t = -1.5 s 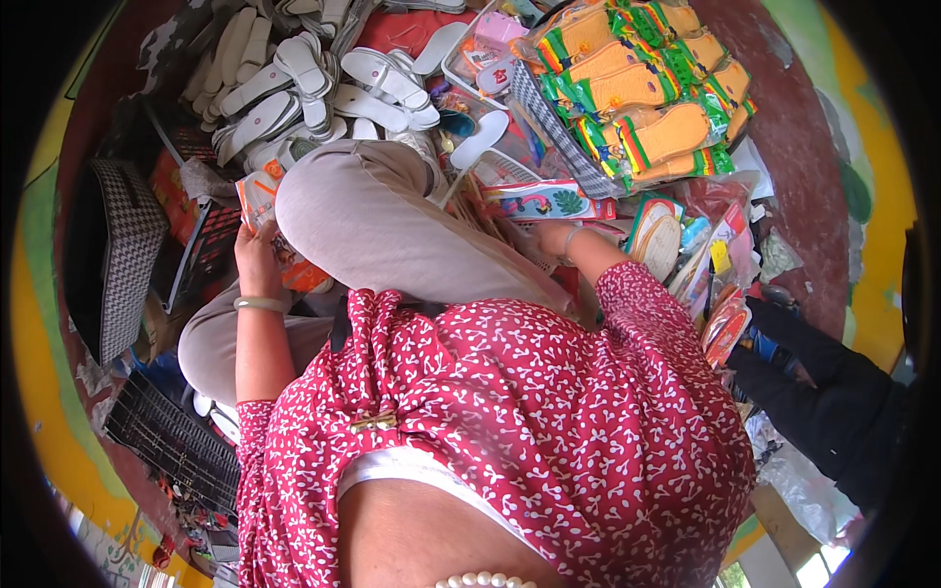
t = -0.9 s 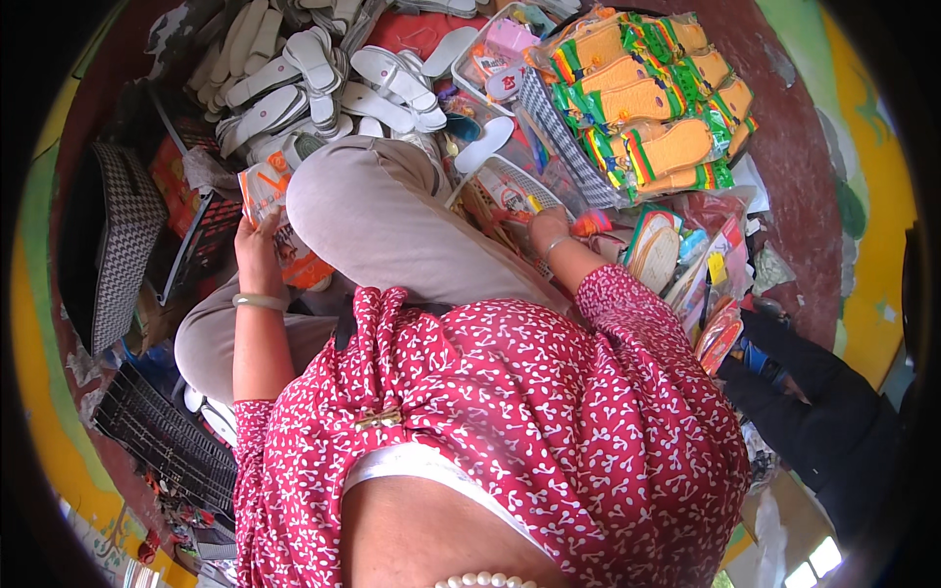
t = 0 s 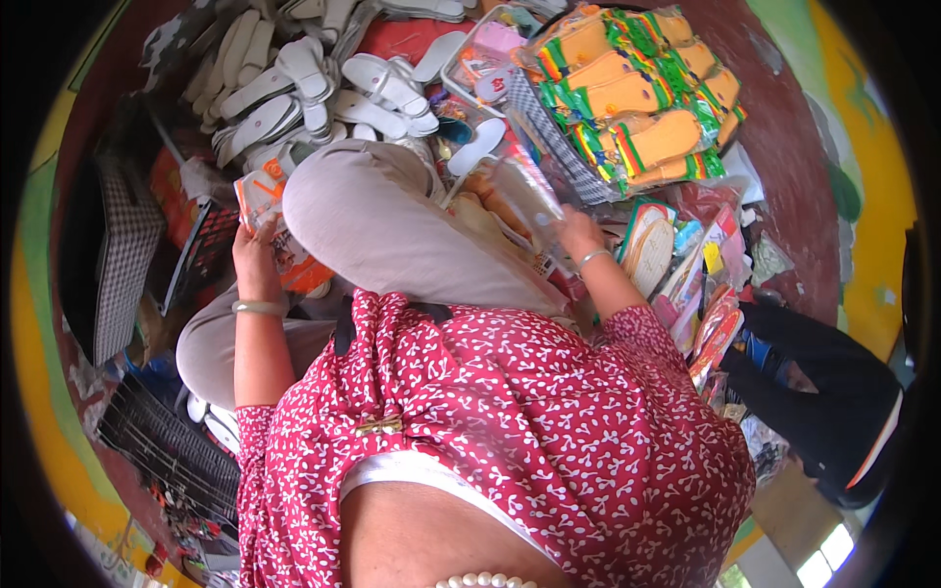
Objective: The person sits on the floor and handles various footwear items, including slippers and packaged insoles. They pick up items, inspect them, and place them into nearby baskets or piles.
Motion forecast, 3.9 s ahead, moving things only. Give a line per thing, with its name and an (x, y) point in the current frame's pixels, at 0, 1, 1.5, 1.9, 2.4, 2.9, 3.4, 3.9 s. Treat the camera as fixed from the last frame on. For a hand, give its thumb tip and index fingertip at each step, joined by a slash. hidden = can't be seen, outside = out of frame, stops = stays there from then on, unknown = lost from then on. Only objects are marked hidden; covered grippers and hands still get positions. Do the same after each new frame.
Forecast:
orange and clear insole packet: (275, 220) (303, 163) (294, 162) (303, 162) (297, 170) stops
red patterned insoles in clear wrap: (716, 332) (711, 331) (707, 310) (767, 342) (720, 296) (762, 340) (754, 327) (749, 348)
brown insole pack with white band: (532, 209) (665, 419) stops
left hand: (272, 217)/(274, 209) (286, 149)/(287, 134) (278, 144)/(283, 130) (283, 145)/(285, 135) (279, 154)/(285, 137) (279, 154)/(285, 137) (275, 151)/(281, 138) (274, 157)/(281, 145)
right hand: (550, 222)/(562, 215) (728, 314)/(735, 294) (686, 347)/(710, 342) (724, 366)/(736, 359) (699, 336)/(723, 316) (734, 366)/(734, 354) (723, 351)/(725, 350) (715, 367)/(719, 365)

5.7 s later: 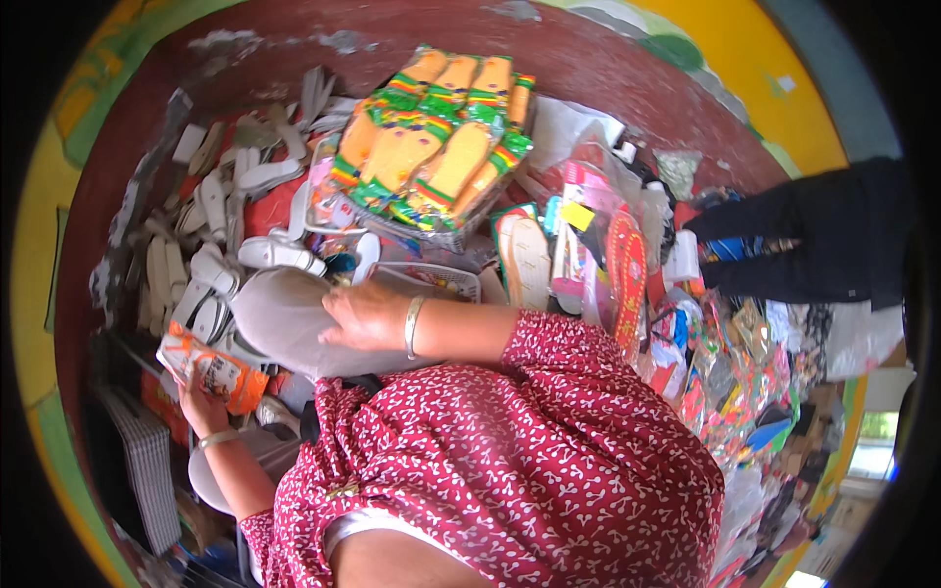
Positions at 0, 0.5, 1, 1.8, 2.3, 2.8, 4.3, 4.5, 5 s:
orange and clear insole packet: (215, 370) (153, 474) (155, 493) (161, 461) (163, 450) (210, 455) (193, 292) (186, 293) (197, 314)
gray cleaning cloth: hidden hidden hidden (143, 364) (174, 460) (150, 421) (218, 284) (217, 276) hidden
left hand: (194, 368)/(191, 357) (138, 491)/(131, 477) (146, 511)/(140, 503) (150, 467)/(144, 458) (165, 460)/(160, 438) (182, 464)/(183, 439) (330, 580)/(333, 575) (413, 559)/(417, 552) (334, 547)/(344, 541)
right hand: (326, 336)/(330, 309) (244, 396)/(235, 387) (151, 302)/(148, 283) (125, 339)/(132, 353) (194, 472)/(170, 462) (152, 429)/(160, 430) (171, 260)/(172, 267) (166, 267)/(169, 273) (167, 286)/(168, 292)

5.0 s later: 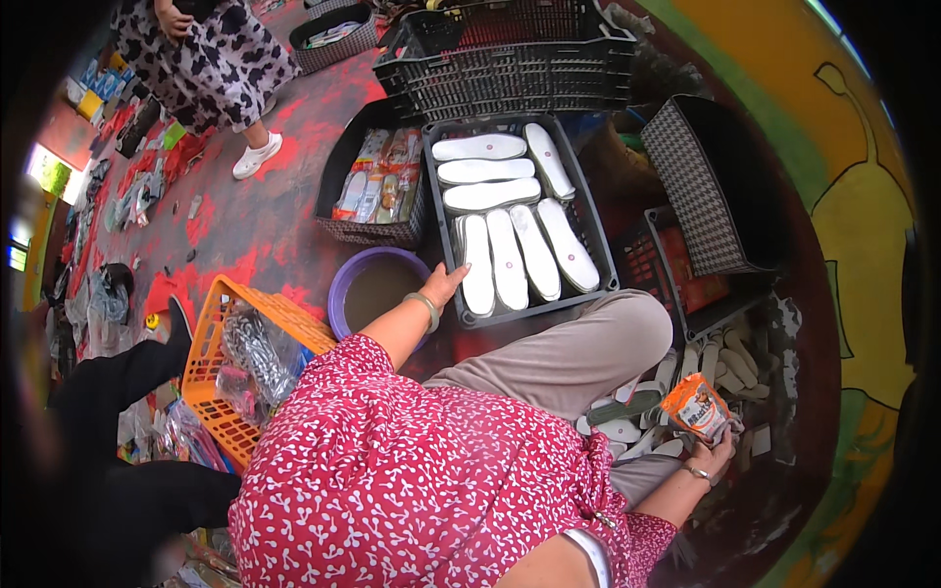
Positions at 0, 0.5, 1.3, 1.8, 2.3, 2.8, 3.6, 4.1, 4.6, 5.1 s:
orange and clear insole packet: (697, 410) (679, 412) (710, 455) (707, 426) (711, 416) (676, 422) (704, 414) (714, 400) (693, 426) (685, 432)
gray cleaning cloth: hidden hidden (717, 424) (766, 409) (768, 434) (712, 408) (753, 448) (717, 394) (738, 406) (744, 407)
left hand: (466, 267)/(455, 261) (465, 280)/(455, 255) (487, 265)/(470, 239) (752, 385)/(740, 415) (713, 415)/(731, 399) (706, 423)/(711, 425) (710, 411)/(720, 402) (721, 403)/(732, 391) (715, 419)/(728, 407) (708, 428)/(713, 427)
right hand: (730, 422)/(727, 411) (719, 419)/(718, 413) (741, 446)/(744, 434) (767, 415)/(776, 406) (776, 459)/(784, 444) (716, 409)/(729, 397) (770, 461)/(773, 444) (705, 402)/(727, 390) (733, 416)/(738, 400) (741, 413)/(733, 402)

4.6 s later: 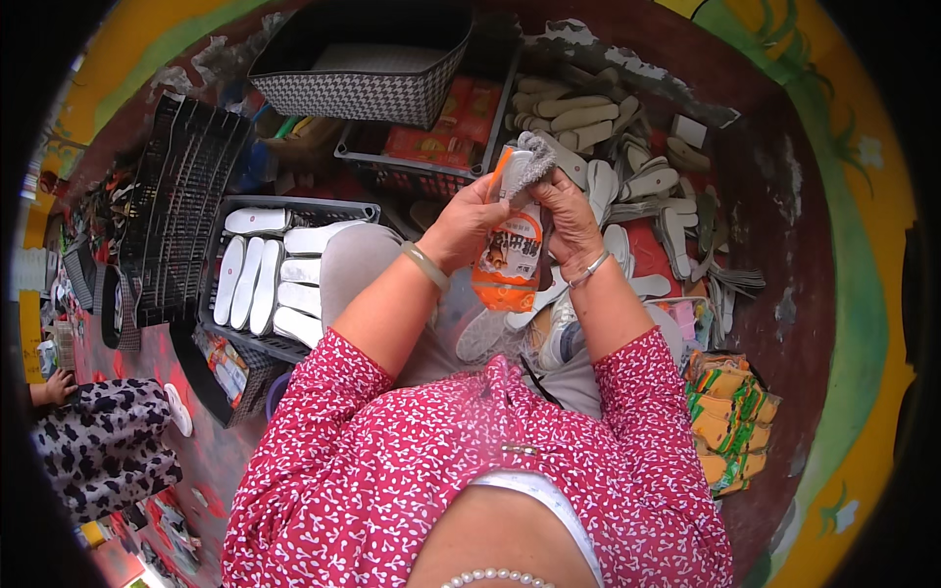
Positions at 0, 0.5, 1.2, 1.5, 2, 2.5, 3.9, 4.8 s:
orange and clear insole packet: (512, 238) (513, 252) (496, 271) (500, 240) (506, 244) (511, 247) (510, 265) (498, 174)
gray cleaning cloth: (531, 162) (548, 150) (526, 175) (593, 175) (559, 183) (577, 155) (505, 169) (507, 235)
left hand: (518, 206)/(527, 175) (528, 220)/(542, 208) (529, 245)/(537, 239) (511, 209)/(524, 201) (522, 209)/(534, 194) (514, 189)/(529, 178) (508, 188)/(543, 187) (499, 179)/(505, 164)
right hand: (536, 176)/(528, 158) (549, 160)/(534, 163) (530, 181)/(520, 191) (608, 155)/(579, 153) (537, 181)/(527, 173) (585, 147)/(589, 117) (504, 173)/(508, 158) (512, 165)/(492, 176)

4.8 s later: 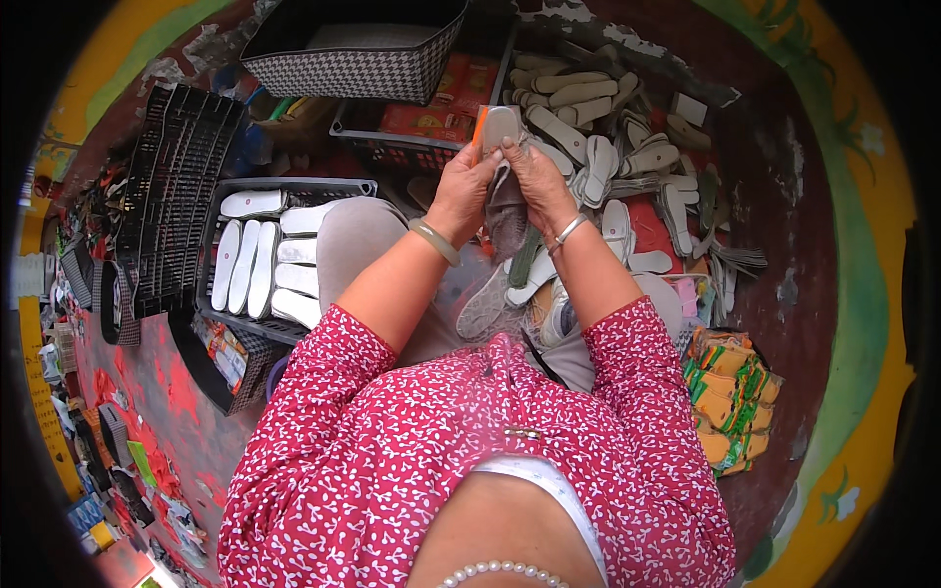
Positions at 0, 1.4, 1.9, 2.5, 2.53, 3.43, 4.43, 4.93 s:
orange and clear insole packet: (497, 144) (453, 116) (436, 114) (418, 114) (420, 112) (455, 100) (573, 198) (598, 240)
gray cleaning cloth: (507, 206) (586, 143) (468, 168) (487, 225) (499, 224) (526, 160) (696, 282) (609, 266)
left hand: (498, 149)/(504, 134) (465, 126)/(483, 113) (430, 124)/(471, 114) (403, 111)/(434, 91) (401, 109)/(430, 89) (469, 123)/(487, 105) (577, 165)/(607, 170) (593, 212)/(632, 226)
right hand: (512, 135)/(490, 147) (595, 122)/(586, 112) (474, 201)/(457, 165) (534, 197)/(520, 176) (544, 191)/(534, 172) (525, 168)/(537, 145) (719, 291)/(726, 273) (535, 279)/(573, 233)

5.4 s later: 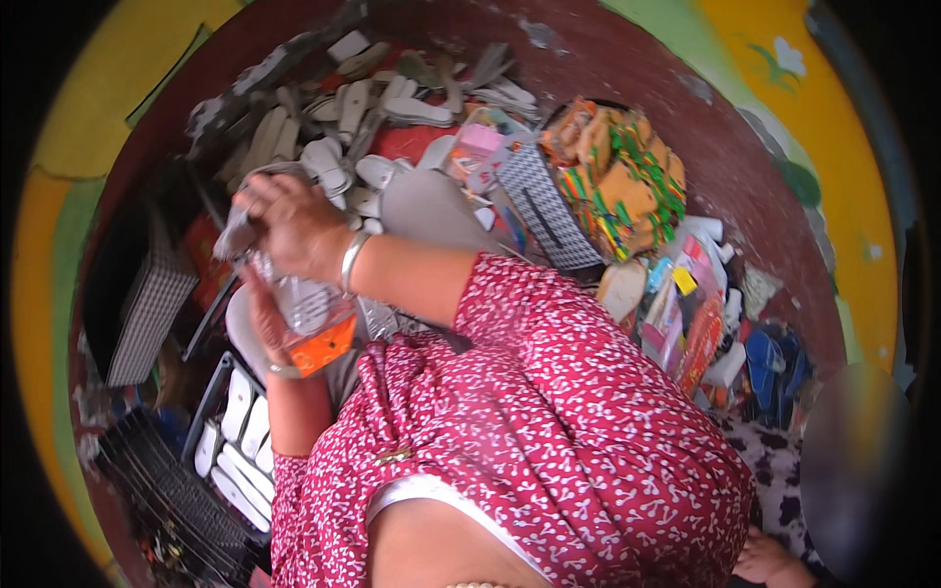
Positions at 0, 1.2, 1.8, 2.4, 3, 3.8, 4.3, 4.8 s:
orange and clear insole packet: (301, 301) (305, 293) (300, 279) (296, 286) (291, 290) (272, 305) stops
gray cleaning cloth: (253, 213) (299, 237) (315, 216) (302, 228) (293, 236) (286, 253) (292, 252) (288, 243)
left hand: (268, 264)/(299, 240) (275, 269)/(289, 247) (273, 249)/(294, 233) (275, 256)/(288, 243) (269, 262)/(280, 250) (255, 275)/(265, 266) (258, 269)/(269, 262) (257, 265)/(264, 249)
right hand: (256, 236)/(244, 193) (330, 252)/(299, 208) (670, 254)/(654, 257) (650, 221)/(635, 228) (703, 207)/(708, 216) (665, 192)/(665, 204) (663, 193)/(667, 210) (665, 160)/(671, 153)

